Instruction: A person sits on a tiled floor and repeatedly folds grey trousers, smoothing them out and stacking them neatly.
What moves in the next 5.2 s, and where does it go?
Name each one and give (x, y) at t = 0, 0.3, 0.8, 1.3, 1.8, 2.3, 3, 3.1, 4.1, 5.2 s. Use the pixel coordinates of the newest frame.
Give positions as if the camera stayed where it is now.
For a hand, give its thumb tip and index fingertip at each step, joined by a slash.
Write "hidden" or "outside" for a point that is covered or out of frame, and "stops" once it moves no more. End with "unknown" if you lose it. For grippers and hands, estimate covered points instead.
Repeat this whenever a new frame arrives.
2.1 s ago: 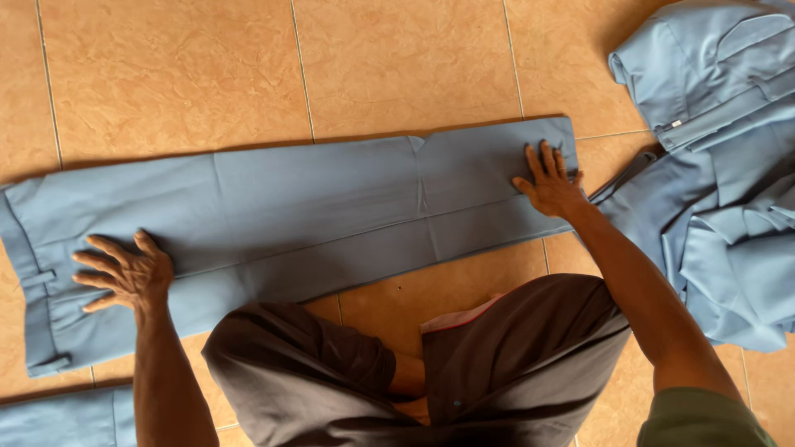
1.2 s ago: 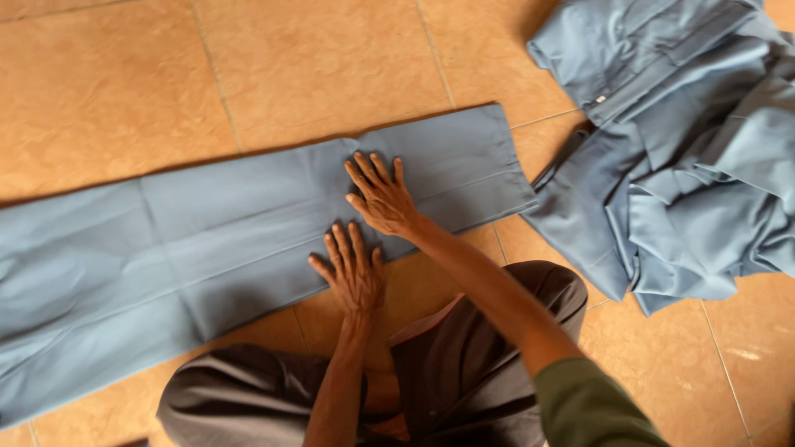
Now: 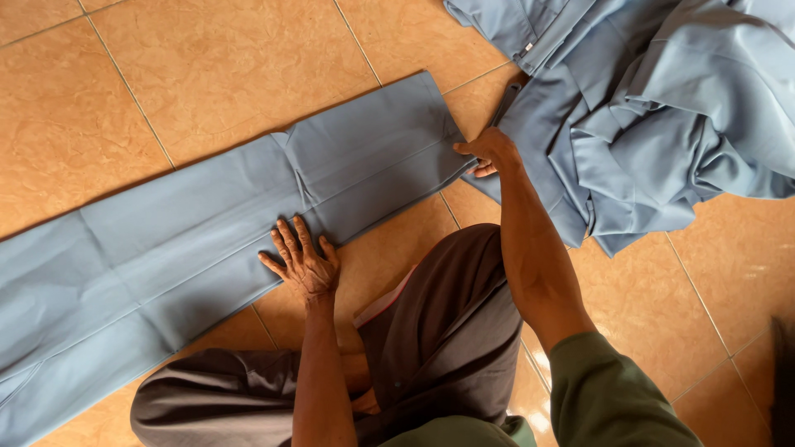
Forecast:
left hand: (322, 238)/(296, 217) (322, 238)/(297, 217) (319, 239)/(297, 218) (348, 242)/(344, 235) (350, 243)/(348, 235) (352, 237)/(348, 233) (351, 251)/(357, 243) (353, 249)/(355, 241) (357, 249)/(355, 236) (359, 249)/(355, 243)
right hand: (457, 150)/(474, 153) (457, 160)/(478, 156) (462, 161)/(475, 151) (466, 155)/(478, 145) (464, 153)/(476, 143) (467, 153)/(479, 147) (468, 151)/(477, 145) (468, 150)/(477, 144) (381, 143)/(381, 114) (281, 210)/(266, 178)

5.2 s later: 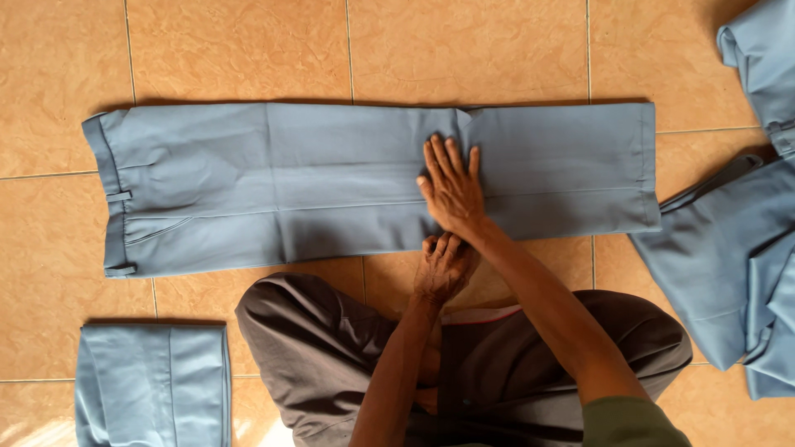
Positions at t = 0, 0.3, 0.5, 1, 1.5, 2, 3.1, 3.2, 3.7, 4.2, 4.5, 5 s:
left hand: (474, 255)/(474, 248) (470, 254)/(474, 240) (477, 253)/(477, 236) (474, 255)/(471, 247) (474, 252)/(475, 235) (475, 253)/(474, 237) (246, 230)/(207, 219) (254, 226)/(212, 213) (359, 240)/(327, 206) (358, 238)/(326, 205) (356, 240)/(326, 207) (446, 273)/(446, 243)
right hand: (418, 183)/(420, 147) (437, 143)/(435, 109) (442, 112)/(444, 78) (432, 162)/(454, 131) (446, 128)/(465, 96) (445, 154)/(464, 121) (480, 189)/(503, 164) (480, 191)/(505, 165) (476, 196)/(507, 168) (455, 219)/(509, 182) (455, 228)/(514, 187) (439, 205)/(450, 176)

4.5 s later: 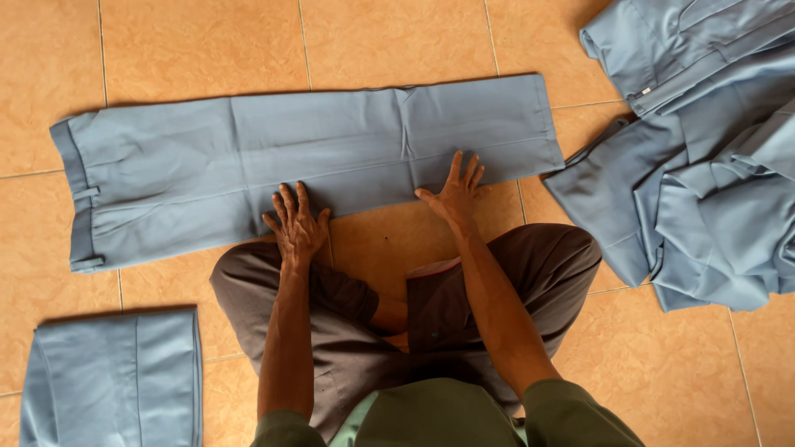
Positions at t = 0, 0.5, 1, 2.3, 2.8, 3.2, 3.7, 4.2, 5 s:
blue-grey trousers: (304, 159) (304, 159) (304, 159) (304, 159) (304, 159) (305, 158) (307, 159) (299, 159) (270, 147)
left hand: (329, 213)/(299, 185) (411, 234)/(408, 203) (413, 225)/(408, 197) (414, 227)/(408, 193) (413, 227)/(408, 190) (413, 227)/(410, 195) (402, 141)/(401, 111) (406, 133)/(399, 94) (409, 130)/(402, 87)
right hand: (415, 192)/(459, 153) (399, 174)/(406, 147) (392, 140)/(406, 118) (424, 101)/(434, 68) (541, 147)/(570, 143) (543, 136)/(556, 138) (544, 138)/(553, 138) (550, 120)/(562, 122) (395, 71)/(402, 62)

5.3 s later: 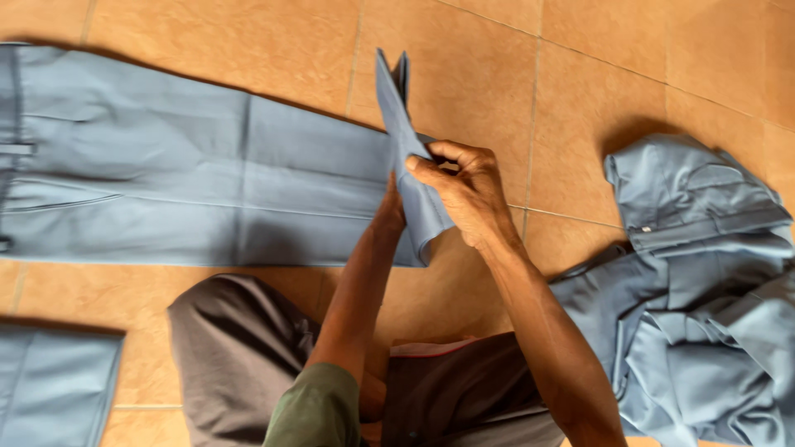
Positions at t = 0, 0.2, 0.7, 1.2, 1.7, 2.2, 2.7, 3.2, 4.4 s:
blue-grey trousers: (255, 180) (238, 184) (230, 172) (227, 177) (270, 181) (292, 192) (292, 192) (295, 194) (326, 217)
left hand: (421, 187)/(412, 156) (383, 198)/(376, 174) (244, 216)/(253, 215) (271, 222)/(240, 213) (284, 234)/(250, 216) (324, 238)/(310, 205) (325, 237)/(310, 206) (296, 265)/(301, 242) (342, 287)/(336, 263)
right hand: (406, 165)/(412, 160) (391, 158)/(396, 153) (321, 204)/(328, 190) (420, 237)/(432, 235) (437, 250)/(449, 251) (417, 240)/(443, 216) (420, 240)/(448, 219) (446, 231)/(464, 230) (484, 255)/(495, 255)

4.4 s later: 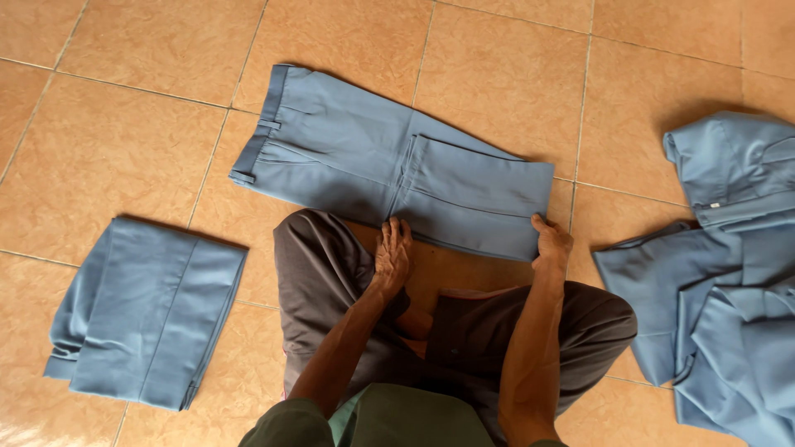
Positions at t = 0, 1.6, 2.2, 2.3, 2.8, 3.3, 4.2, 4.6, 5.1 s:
blue-grey trousers: (395, 170) (399, 167) (423, 174) (436, 179) (441, 182) (438, 182) (445, 188) (444, 191) (426, 261)
left hand: (406, 244)/(402, 223) (441, 256)/(431, 245) (420, 244)/(422, 240) (385, 215)/(383, 209) (379, 203)/(368, 205) (369, 211)/(357, 202) (402, 207)/(392, 218) (408, 212)/(397, 212) (366, 243)/(370, 250)
right hand: (532, 214)/(545, 220) (422, 203)/(434, 192) (480, 217)/(495, 219) (493, 216)/(509, 219) (506, 218)/(519, 223) (491, 223)/(509, 221) (511, 217)/(517, 229) (512, 216)/(517, 227) (564, 196)/(564, 187)

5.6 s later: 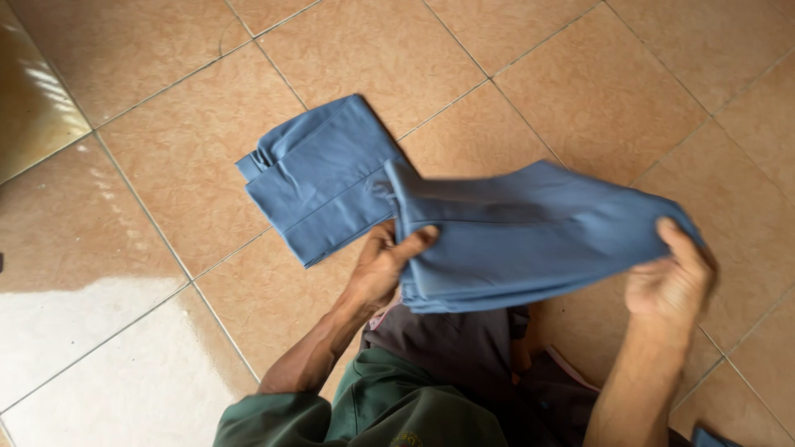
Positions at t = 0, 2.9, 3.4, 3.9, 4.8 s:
blue-grey trousers: hidden outside outside outside (586, 300)
right hand: (659, 220)/(672, 217) outside outside (692, 331)/(783, 316) (689, 403)/(693, 432)

